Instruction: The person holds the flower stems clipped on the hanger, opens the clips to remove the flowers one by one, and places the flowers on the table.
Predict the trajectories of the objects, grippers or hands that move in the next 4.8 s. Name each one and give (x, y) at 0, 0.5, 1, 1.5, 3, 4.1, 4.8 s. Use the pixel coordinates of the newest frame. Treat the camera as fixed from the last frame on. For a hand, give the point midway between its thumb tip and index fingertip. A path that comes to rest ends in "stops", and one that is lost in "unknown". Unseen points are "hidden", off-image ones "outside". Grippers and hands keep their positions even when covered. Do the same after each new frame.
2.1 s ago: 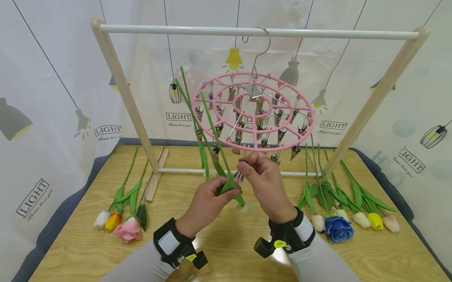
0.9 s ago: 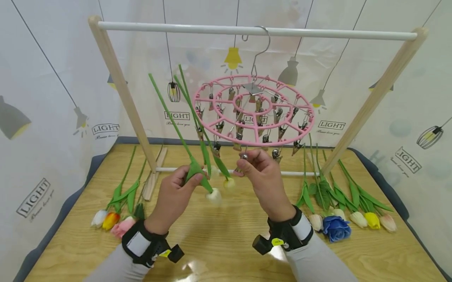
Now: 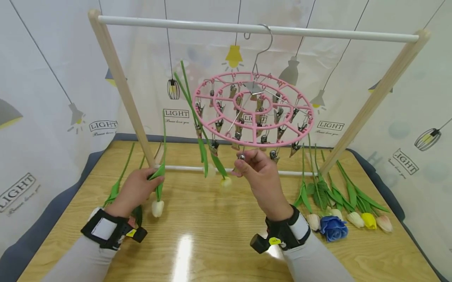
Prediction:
white tulip: (163, 166) (156, 179) (155, 179) (154, 181) (151, 183) stops
left hand: (168, 172) (160, 184) (158, 187) (158, 179) (218, 155) (225, 167) (226, 169)
right hand: (238, 159) (238, 159) (238, 160) (238, 160) (242, 159) (237, 187) (228, 166)

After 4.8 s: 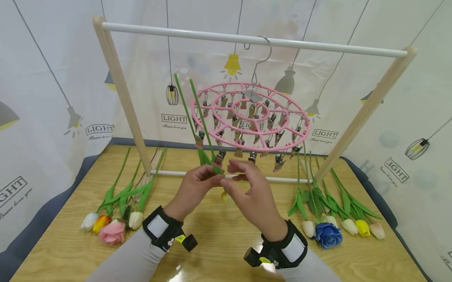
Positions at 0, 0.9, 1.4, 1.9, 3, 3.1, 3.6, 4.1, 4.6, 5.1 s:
pale yellow tulip: (213, 157) (218, 156) (220, 155) (221, 156) (211, 153) (209, 151) (197, 142) (169, 135) (165, 147) (165, 169)
left hand: (223, 173) (226, 177) (227, 178) (228, 178) (221, 177) (221, 176) (209, 168) (186, 159) (173, 167) (167, 181)
right hand: (225, 171) (224, 158) (227, 160) (229, 160) (232, 157) stops

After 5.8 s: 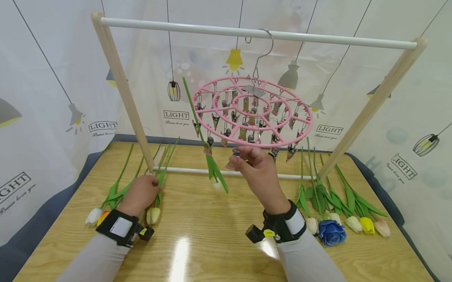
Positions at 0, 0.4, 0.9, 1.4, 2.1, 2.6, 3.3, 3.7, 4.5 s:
pale yellow tulip: (162, 177) (162, 178) (154, 182) stops
white tulip with spread leaves: (207, 152) (207, 152) (207, 152) (207, 152) (209, 154) (210, 157) (211, 158) (213, 160) (219, 163)
left hand: (166, 185) (164, 187) (180, 164) (207, 157) (217, 164) (218, 167) (221, 170) (223, 171) (228, 177)
right hand: (233, 156) (233, 156) (234, 156) (235, 156) (237, 157) (240, 158) (250, 166) (229, 169) (225, 155)

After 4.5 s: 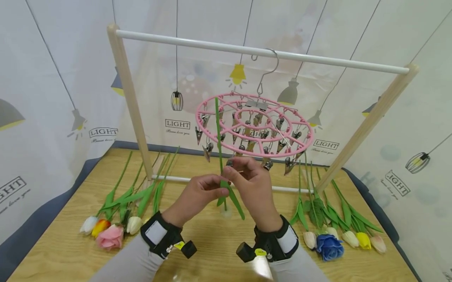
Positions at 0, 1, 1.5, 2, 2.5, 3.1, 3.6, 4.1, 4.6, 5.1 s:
white tulip with spread leaves: (222, 172) (226, 173) (225, 175) (223, 176) (222, 175) (198, 168) (185, 164) (177, 183) (174, 189) (174, 189)
left hand: (229, 186) (231, 188) (229, 192) (227, 193) (227, 194) (206, 184) (191, 177) (181, 188) (178, 192) (177, 191)
right hand: (228, 164) (234, 167) (237, 166) (241, 167) (246, 166) (246, 165) (245, 164) (243, 165) stops

